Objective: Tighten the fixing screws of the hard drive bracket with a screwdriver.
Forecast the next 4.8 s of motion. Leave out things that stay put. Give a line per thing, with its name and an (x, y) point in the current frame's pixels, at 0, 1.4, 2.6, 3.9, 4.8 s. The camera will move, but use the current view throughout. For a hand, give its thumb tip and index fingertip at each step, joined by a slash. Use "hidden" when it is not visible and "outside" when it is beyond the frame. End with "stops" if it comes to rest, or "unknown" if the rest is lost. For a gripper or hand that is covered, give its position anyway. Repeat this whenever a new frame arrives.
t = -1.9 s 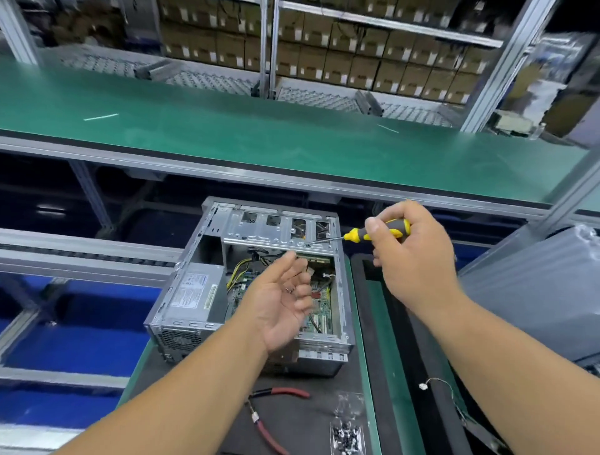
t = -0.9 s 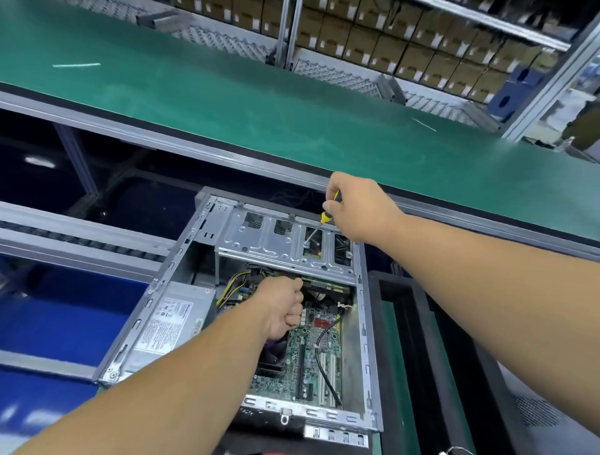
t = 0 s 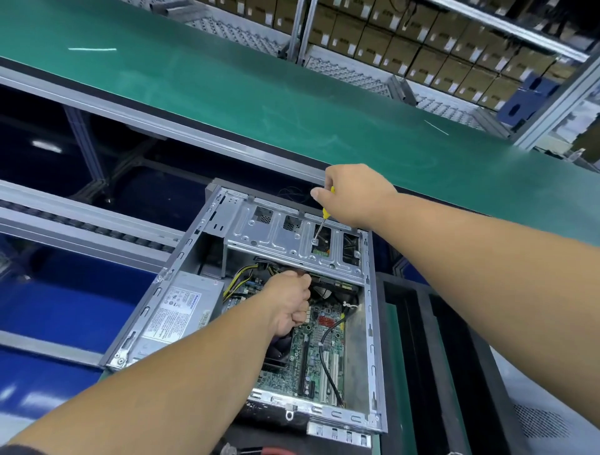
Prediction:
yellow and black screwdriver: (326, 213) (329, 211) (337, 206) (335, 199) (335, 199)
left hand: (307, 280)/(303, 282) (291, 285)/(294, 285) (304, 287)/(301, 286) (301, 291)/(293, 285) (298, 291)/(302, 283)
right hand: (319, 187)/(334, 194) (323, 191)/(329, 184) (327, 211)/(334, 177) (329, 207)/(330, 168) (326, 201)/(326, 174)

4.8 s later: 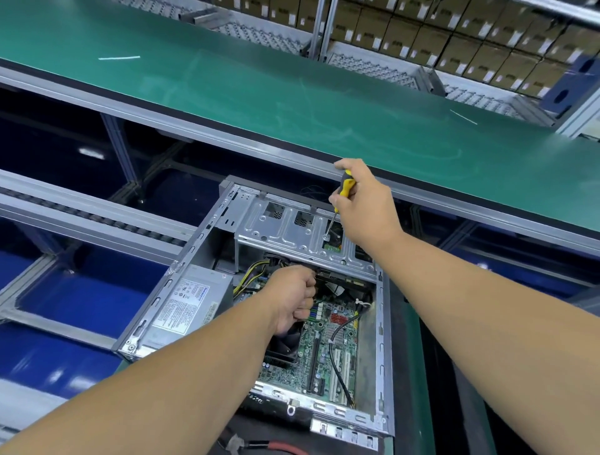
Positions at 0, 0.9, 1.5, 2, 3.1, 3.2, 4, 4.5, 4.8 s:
yellow and black screwdriver: (344, 192) (362, 236) (375, 235) (396, 229) (402, 220) (403, 221) (396, 232) (392, 232) (404, 219)
left hand: (307, 286)/(311, 279) (307, 272)/(319, 272) (326, 263)/(322, 271) (319, 247)/(322, 273) (389, 253)/(378, 247) (388, 257)/(375, 254) (380, 258)/(373, 259) (368, 242)/(374, 240) (422, 219)/(398, 216)
right hand: (335, 195)/(334, 167) (357, 233)/(369, 202) (374, 225)/(392, 198) (389, 221)/(407, 192) (378, 220)/(398, 196) (380, 221)/(399, 197) (377, 243)/(395, 237) (373, 243)/(386, 260) (378, 245)/(386, 255)

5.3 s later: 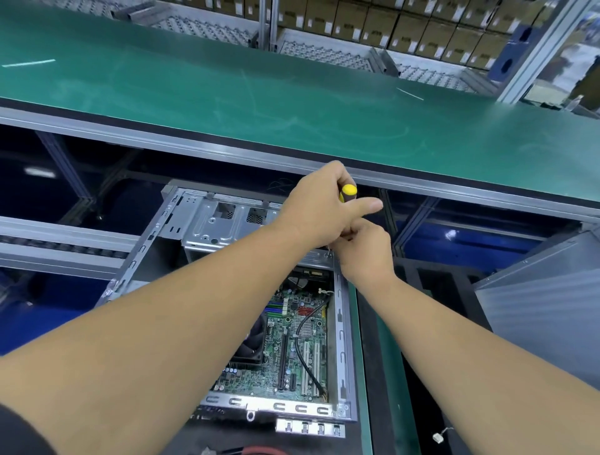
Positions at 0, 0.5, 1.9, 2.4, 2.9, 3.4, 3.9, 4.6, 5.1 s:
yellow and black screwdriver: (347, 196) (345, 218) (309, 204) (302, 212) (304, 205) (293, 210) (288, 210) (295, 191) (293, 187)
left hand: (377, 197)/(349, 194) (342, 178)/(350, 179) (270, 248)/(274, 254) (263, 242)/(276, 247) (228, 252)/(263, 271) (230, 259)/(259, 272) (232, 258)/(256, 270) (300, 199)/(293, 204) (309, 185)/(299, 178)
right hand: (328, 235)/(334, 242) (327, 238)/(332, 241) (283, 222)/(281, 220) (273, 234)/(271, 228) (286, 225)/(286, 223) (278, 229)/(277, 227) (267, 230)/(281, 235) (281, 232)/(288, 244) (274, 231)/(282, 243)

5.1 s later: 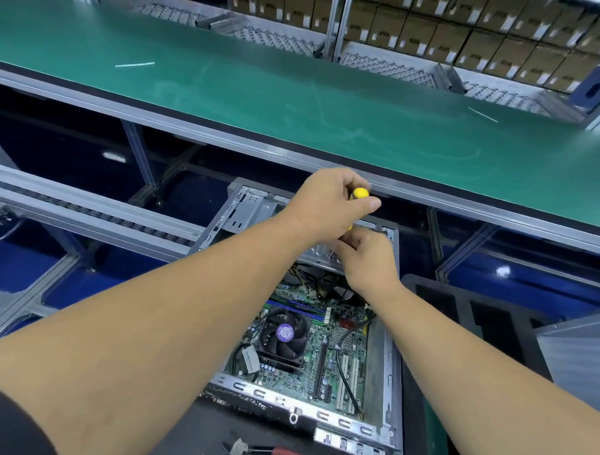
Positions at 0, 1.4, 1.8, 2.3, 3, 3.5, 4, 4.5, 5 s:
yellow and black screwdriver: (357, 199) (355, 213) (342, 214) (352, 219) (351, 200) (345, 219) (369, 217) (365, 258) (379, 254)
left hand: (376, 199)/(366, 191) (360, 172)/(347, 196) (328, 289)/(325, 289) (324, 282)/(316, 283) (368, 201)/(362, 205) (302, 255)/(305, 261) (299, 274)/(307, 274) (303, 267)/(326, 261) (315, 268)/(335, 260)
right hand: (330, 239)/(336, 252) (329, 240)/(340, 248) (326, 234)/(325, 235) (327, 239)/(338, 245) (336, 241)/(338, 255) (324, 235)/(336, 250) (347, 230)/(346, 244) (331, 275)/(330, 287) (345, 268)/(341, 271)

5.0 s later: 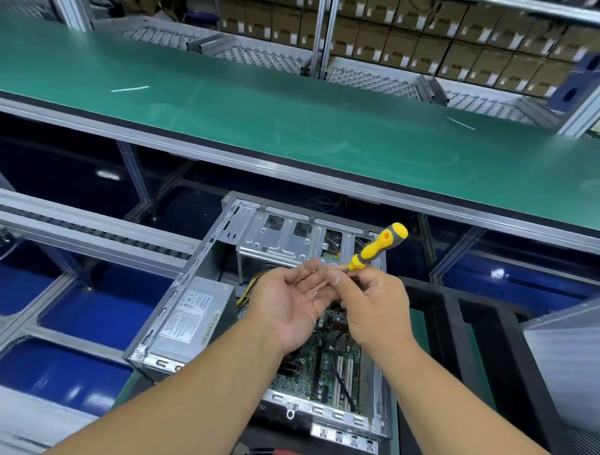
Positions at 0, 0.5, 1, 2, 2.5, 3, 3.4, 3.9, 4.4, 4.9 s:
yellow and black screwdriver: (364, 257) (390, 248) (406, 217) (386, 222) (390, 222) hidden hidden hidden (399, 201) (395, 207)
left hand: (306, 273)/(324, 265) (340, 276)/(343, 274) (327, 280)/(326, 291) (319, 297)/(324, 296) (421, 199)/(405, 179) (412, 194)/(416, 193) (404, 195)/(408, 200) (403, 204)/(410, 204) (411, 204)/(399, 194) (409, 215)/(399, 206)
right hand: (333, 272)/(330, 274) (354, 255)/(351, 255) (380, 228)/(376, 239) (370, 237)/(376, 248) (366, 236)/(381, 249) (366, 239)/(377, 246) (370, 242)/(377, 245) (369, 243)/(384, 247) (374, 242)/(385, 248) (365, 245)/(370, 244)

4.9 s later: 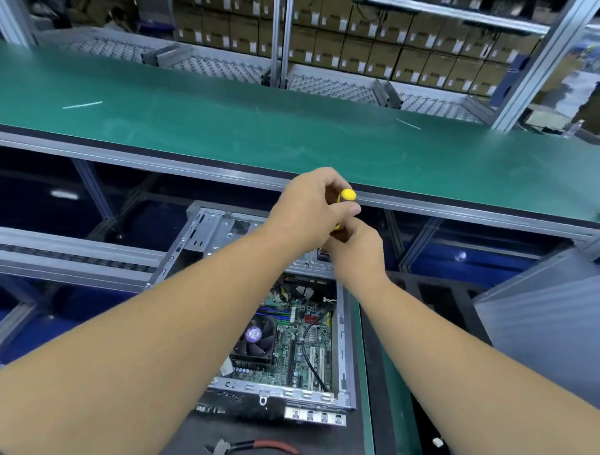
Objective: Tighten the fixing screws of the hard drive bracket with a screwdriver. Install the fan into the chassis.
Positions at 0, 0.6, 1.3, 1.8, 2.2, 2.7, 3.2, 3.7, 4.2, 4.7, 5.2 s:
yellow and black screwdriver: (343, 203) (345, 348) (387, 391) (405, 448) outside outside outside (497, 421) (327, 344) (300, 324) (308, 344)
black case fan with cable: hidden hidden outside outside outside outside outside (433, 285) (256, 277) (226, 364) hidden
left hand: (353, 208)/(344, 201) (231, 361)/(235, 363) (240, 368)/(235, 380) (328, 410)/(335, 404) outside outside (509, 440)/(511, 435) (383, 280)/(402, 285) (237, 256)/(253, 253) (229, 360)/(228, 347) (231, 365)/(219, 376)
right hand: (322, 240)/(325, 238) (342, 333)/(333, 339) (422, 377)/(382, 358) (421, 453)/(422, 451) outside outside outside (512, 404)/(503, 396) (273, 268)/(290, 289) (292, 340)/(277, 303) (323, 304)/(323, 309)

